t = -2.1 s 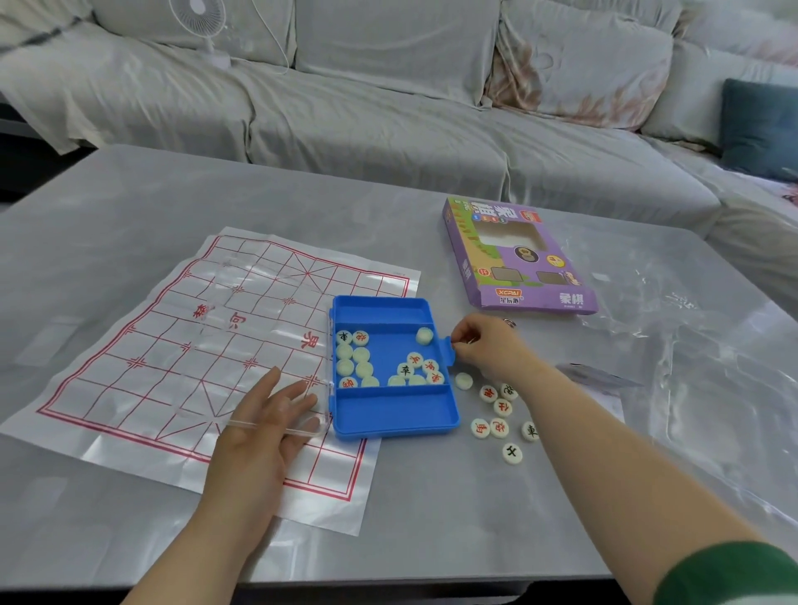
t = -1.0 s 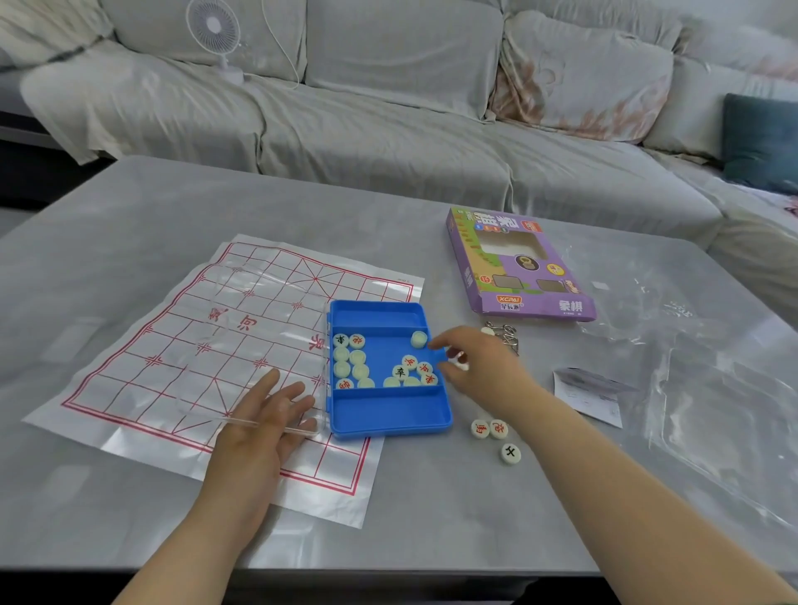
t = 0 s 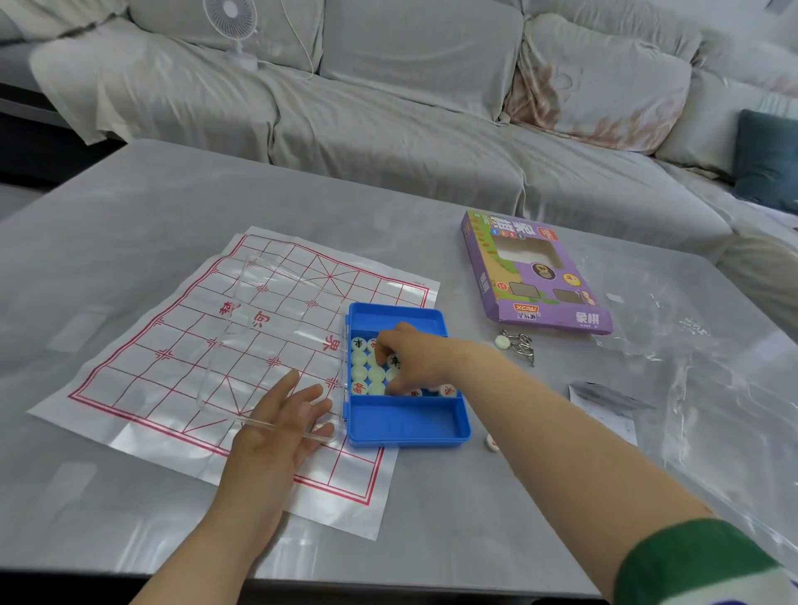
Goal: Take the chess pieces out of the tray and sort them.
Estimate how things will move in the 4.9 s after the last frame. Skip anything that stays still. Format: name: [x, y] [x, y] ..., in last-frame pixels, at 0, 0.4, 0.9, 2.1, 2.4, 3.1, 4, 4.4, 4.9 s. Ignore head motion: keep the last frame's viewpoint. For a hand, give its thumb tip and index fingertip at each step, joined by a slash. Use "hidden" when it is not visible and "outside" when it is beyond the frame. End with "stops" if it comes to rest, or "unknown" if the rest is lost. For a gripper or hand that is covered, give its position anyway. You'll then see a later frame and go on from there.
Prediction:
round chess piece with black character: [394, 362] hidden hidden [483, 452] stops
bunch of pale chess pieces: [375, 372] [375, 372] [375, 372] [382, 373] [381, 372] [385, 378] [498, 424] [502, 427] hidden
bunch of pale chess pieces: hidden hidden hidden hidden hidden hidden [420, 396] [420, 396] [401, 389]
left hand: [308, 388]/[306, 359] [316, 394]/[307, 360] [319, 397]/[311, 369] [331, 402]/[305, 366] [318, 400]/[306, 367] stops
right hand: [378, 389]/[373, 359] [387, 376]/[383, 362] [477, 409]/[474, 405] [367, 388]/[353, 339] [372, 388]/[361, 346] [383, 380]/[370, 356] [484, 419]/[478, 403] [436, 372]/[422, 352] [396, 378]/[383, 365]

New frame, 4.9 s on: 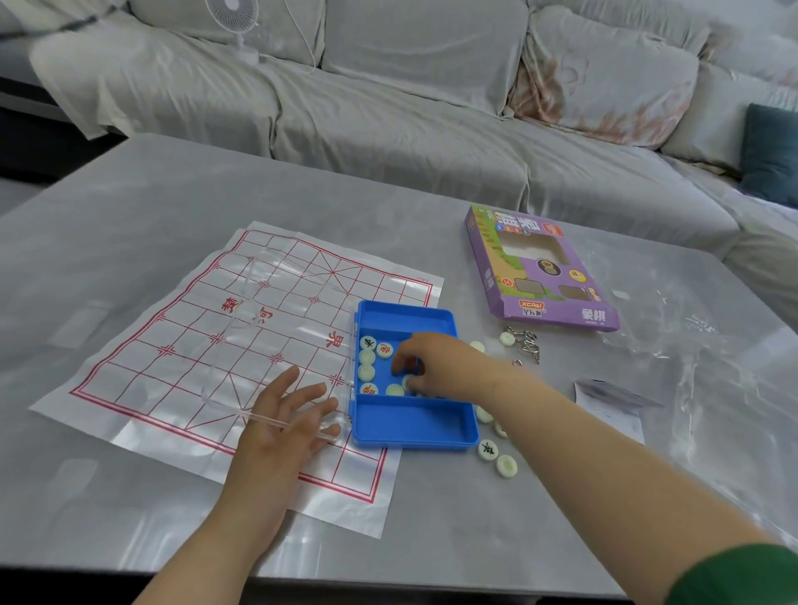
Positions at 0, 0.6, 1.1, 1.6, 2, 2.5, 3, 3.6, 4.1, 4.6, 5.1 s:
blue plastic tray with clear lid: [410, 373] [411, 373] [411, 373] [413, 374] [417, 377] [412, 377] [384, 372] stops
bunch of pale chess pieces: [404, 385] [399, 376] [398, 367] [507, 412] [528, 415] hidden hidden hidden hidden hidden hidden
bunch of pale chess pieces: hidden hidden hidden [464, 384] [464, 384] [464, 384] [464, 384] [421, 360] [413, 366] [404, 361] [418, 347]
left hand: [324, 396]/[309, 360] [322, 398]/[311, 362] [325, 398]/[311, 361] [327, 395]/[312, 355] [326, 397]/[313, 357] [324, 394]/[309, 348] [288, 391]/[273, 343] [290, 397]/[271, 355] stops
right hand: [399, 375]/[386, 362] [389, 387]/[373, 357] [391, 381]/[381, 357] [497, 421]/[492, 404] [524, 426]/[515, 404] [493, 491]/[472, 392] [580, 504]/[549, 400] [410, 364]/[409, 335] [412, 383]/[398, 345] [404, 376]/[389, 342] [410, 354]/[407, 342]

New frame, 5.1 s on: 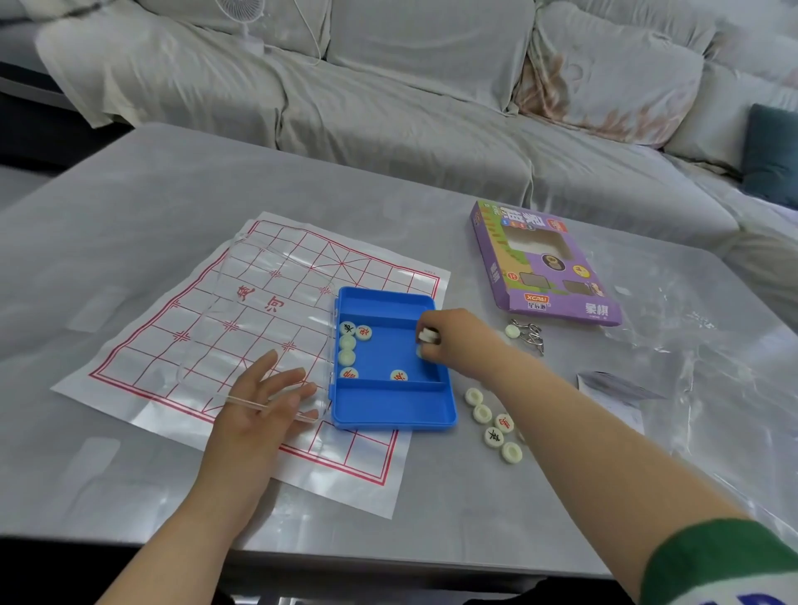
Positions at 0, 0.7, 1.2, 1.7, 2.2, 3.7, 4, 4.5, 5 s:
bunch of pale chess pieces: [428, 337] [477, 358] [469, 353] [459, 345] [466, 344] hidden hidden hidden hidden
pair of round chess pieces: hidden [406, 361] [406, 361] [406, 361] [406, 361] hidden [371, 365] [386, 349] [465, 345]
right hand: [420, 344]/[416, 333] [462, 366]/[467, 350] [479, 352]/[469, 337] [454, 345]/[450, 328] [465, 340]/[463, 329] [372, 367]/[385, 351] [357, 364]/[361, 350] [374, 355]/[373, 340] [452, 347]/[460, 346]

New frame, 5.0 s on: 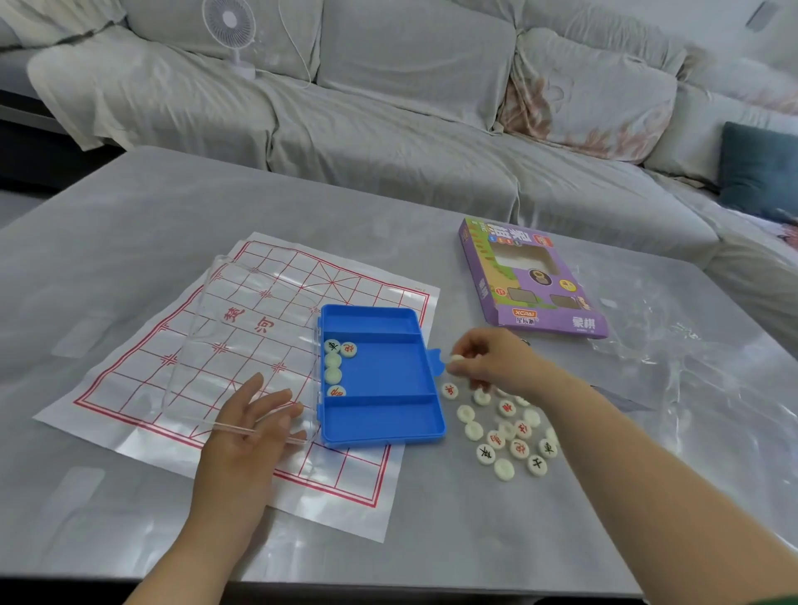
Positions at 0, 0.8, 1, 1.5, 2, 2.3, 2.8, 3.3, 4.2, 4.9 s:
round chess piece with red character: [335, 392] [335, 392] [335, 392] [335, 392] [335, 392] [335, 392] [335, 392] [335, 392] [335, 392] [335, 372]
pair of round chess pieces: [455, 362] [471, 362] [475, 354] [463, 350] [463, 350] [463, 350] [463, 350] [463, 350] hidden hidden
right hand: [442, 365]/[450, 363] [458, 356]/[461, 369] [468, 340]/[474, 360] [470, 318]/[468, 309] [339, 365]/[324, 334] [334, 381]/[319, 349] [338, 383]/[336, 362] [358, 371]/[361, 359] [457, 373]/[450, 355] [323, 390]/[324, 352]

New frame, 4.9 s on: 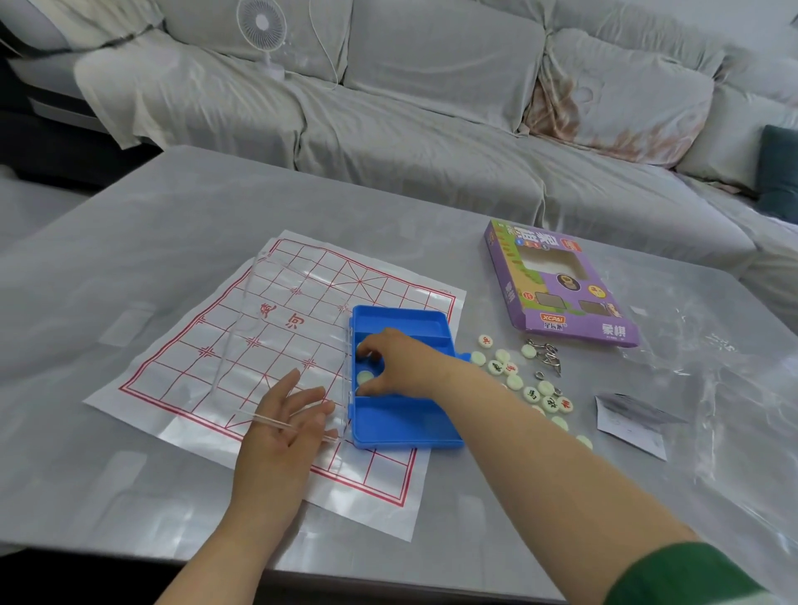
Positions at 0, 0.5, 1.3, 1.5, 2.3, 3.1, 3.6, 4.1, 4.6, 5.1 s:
blue plastic tray with clear lid: [405, 375] [405, 372] [409, 373] [418, 377] [450, 397] [440, 385] [424, 380] [427, 380] [447, 398] [446, 386]
round chess piece with red character: [363, 370] [363, 356] [387, 356] [490, 374] [580, 501] hidden hidden hidden hidden hidden
round pale chess piece with black character: [364, 356] [364, 356] [364, 356] [364, 356] [364, 356] [364, 356] [374, 362] [484, 360] [488, 487] [488, 487]
round pale chess piece: [364, 378] [378, 362] hidden hidden [598, 477] [597, 482] stops
left hand: [324, 403]/[309, 362] [323, 401]/[305, 361] [320, 404]/[308, 362] [324, 399]/[312, 360] [335, 402]/[313, 358] [334, 403]/[315, 358] [324, 410]/[313, 365] [329, 404]/[310, 355] [346, 408]/[317, 359] [330, 400]/[315, 351]
right hand: [351, 387]/[352, 350] [362, 370]/[364, 343] [384, 350]/[380, 338] [488, 376]/[484, 363] [584, 497]/[571, 472] [502, 395]/[485, 372] [366, 362]/[368, 346] [486, 369]/[473, 370] [506, 449]/[491, 447] [475, 386]/[481, 362]

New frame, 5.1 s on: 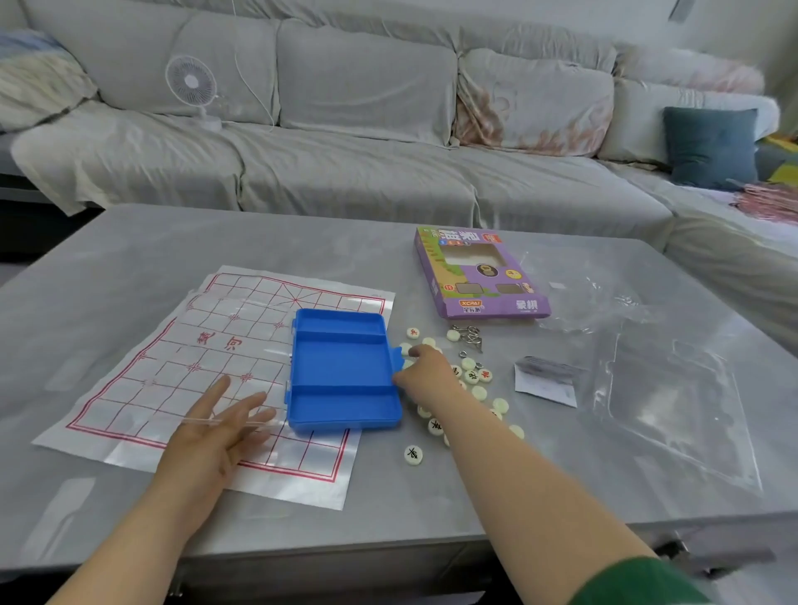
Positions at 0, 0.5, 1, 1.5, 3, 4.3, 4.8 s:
blue plastic tray with clear lid: [343, 368] [385, 281] [475, 266] [482, 258] [474, 265] stops
white chessboard sheet with red grid: [233, 363] [233, 363] [233, 363] [233, 363] [174, 396] [192, 352] [192, 352]
round chess piece with red character: hidden hidden [503, 476] hidden [500, 458] [454, 439] [398, 454]
round pale chess piece with black character: [413, 454] [413, 454] [413, 454] [413, 454] [413, 454] [412, 455] [344, 411]
left hand: [254, 400]/[241, 363] [297, 294]/[288, 267] [407, 257]/[400, 257] [402, 285]/[397, 276] [315, 392]/[306, 356] [435, 468]/[427, 448] [355, 411]/[358, 381]
right hand: [394, 371]/[403, 351] [414, 330]/[410, 321] [510, 285]/[504, 275] [529, 276]/[529, 268] [489, 409]/[488, 387] [451, 429]/[448, 402] [399, 446]/[395, 429]

